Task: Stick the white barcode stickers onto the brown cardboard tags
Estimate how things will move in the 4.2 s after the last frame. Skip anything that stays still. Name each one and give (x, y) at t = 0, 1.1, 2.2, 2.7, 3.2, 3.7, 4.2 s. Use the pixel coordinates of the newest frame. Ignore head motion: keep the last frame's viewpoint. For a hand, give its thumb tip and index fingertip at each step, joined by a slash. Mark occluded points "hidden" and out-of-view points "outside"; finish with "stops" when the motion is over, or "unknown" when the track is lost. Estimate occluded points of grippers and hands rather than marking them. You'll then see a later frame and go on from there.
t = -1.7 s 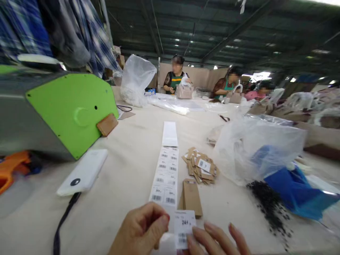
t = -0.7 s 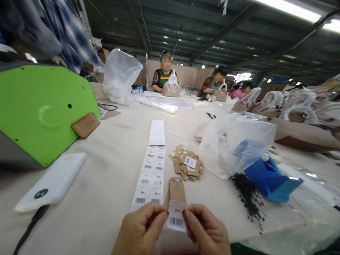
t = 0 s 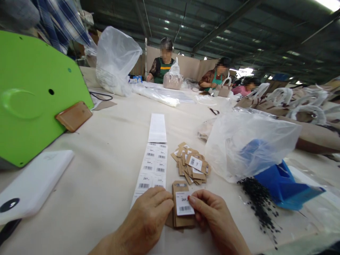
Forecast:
left hand: (172, 206)/(179, 210) (174, 209)/(182, 209) (173, 212)/(181, 210) (173, 212)/(180, 212) (173, 214)/(180, 213) (169, 218)/(180, 216) (169, 216)/(180, 216)
right hand: (189, 194)/(191, 204) (188, 195)/(190, 203) (192, 209)/(181, 194) (199, 218)/(186, 198) (192, 238)/(182, 218) (201, 231)/(190, 218) (184, 185)/(189, 195)

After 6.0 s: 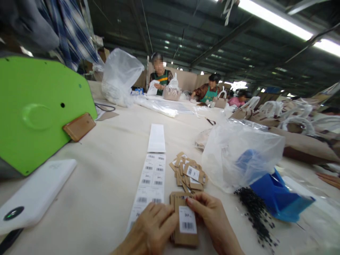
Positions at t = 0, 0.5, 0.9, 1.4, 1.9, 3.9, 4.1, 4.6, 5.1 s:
white barcode sticker strip: (154, 171) (154, 171) (154, 171) (154, 173) (153, 180) (154, 182) stops
white barcode sticker: (188, 220) (193, 195) (196, 179) (192, 172) stops
brown cardboard tag: (186, 220) (193, 195) (197, 181) (192, 172) stops
white barcode sticker: hidden hidden hidden (139, 215) (140, 220) outside outside hidden outside
white barcode sticker: hidden hidden hidden (152, 209) (156, 209) (154, 222) stops

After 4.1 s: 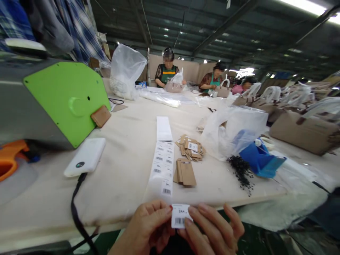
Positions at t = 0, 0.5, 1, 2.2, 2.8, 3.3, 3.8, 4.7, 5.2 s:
white barcode sticker: (181, 216) (180, 226) (188, 217) (190, 172) (190, 172) stops
left hand: (175, 207)/(170, 222) (177, 224)/(168, 239) (180, 213)/(177, 227) (184, 173)/(189, 176) stops
right hand: (184, 227)/(185, 227) (207, 246)/(209, 222) (197, 212)/(195, 218) (193, 166)/(195, 175) (193, 166)/(193, 175) (192, 165)/(193, 174) (192, 167)/(193, 175) (195, 171)/(193, 165) unknown

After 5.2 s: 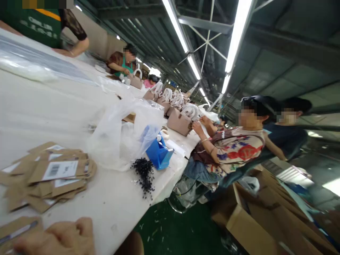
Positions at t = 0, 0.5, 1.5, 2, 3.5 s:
white barcode sticker: outside outside outside outside (24, 188)
brown cardboard tag: (21, 235) (21, 235) outside outside (20, 191)

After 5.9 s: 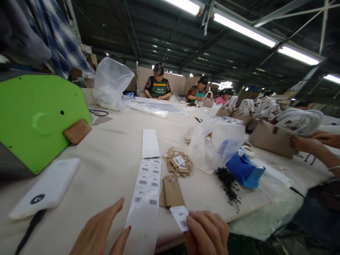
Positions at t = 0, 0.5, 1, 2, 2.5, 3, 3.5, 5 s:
white barcode sticker: (181, 218) (180, 246) (159, 231) (186, 199) (180, 191) (178, 192) stops
right hand: (188, 226)/(185, 220) outside (184, 250)/(182, 235) (193, 195)/(191, 201) (183, 184)/(184, 192) (180, 184)/(182, 192) (179, 183)/(181, 192) (182, 190)/(183, 188)

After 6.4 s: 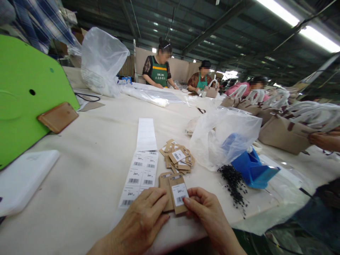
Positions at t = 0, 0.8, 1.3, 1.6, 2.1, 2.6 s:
white barcode sticker strip: (144, 162) (144, 162) (140, 166) (135, 166) (138, 167) (138, 174)
white barcode sticker: (180, 194) (181, 157) stops
brown cardboard tag: (180, 194) (180, 158) stops
white barcode sticker: (129, 198) (129, 198) (133, 200) (131, 203) (141, 212) (150, 241)
left hand: (163, 211)/(172, 200) (129, 174)/(121, 160) (133, 239)/(146, 215) (131, 231)/(140, 231) (119, 237)/(133, 229) (141, 234)/(134, 248)
right hand: (183, 200)/(183, 200) (175, 221)/(169, 213) (149, 230)/(143, 213) (135, 220)/(127, 207) (155, 213)/(147, 201) outside/(154, 246)

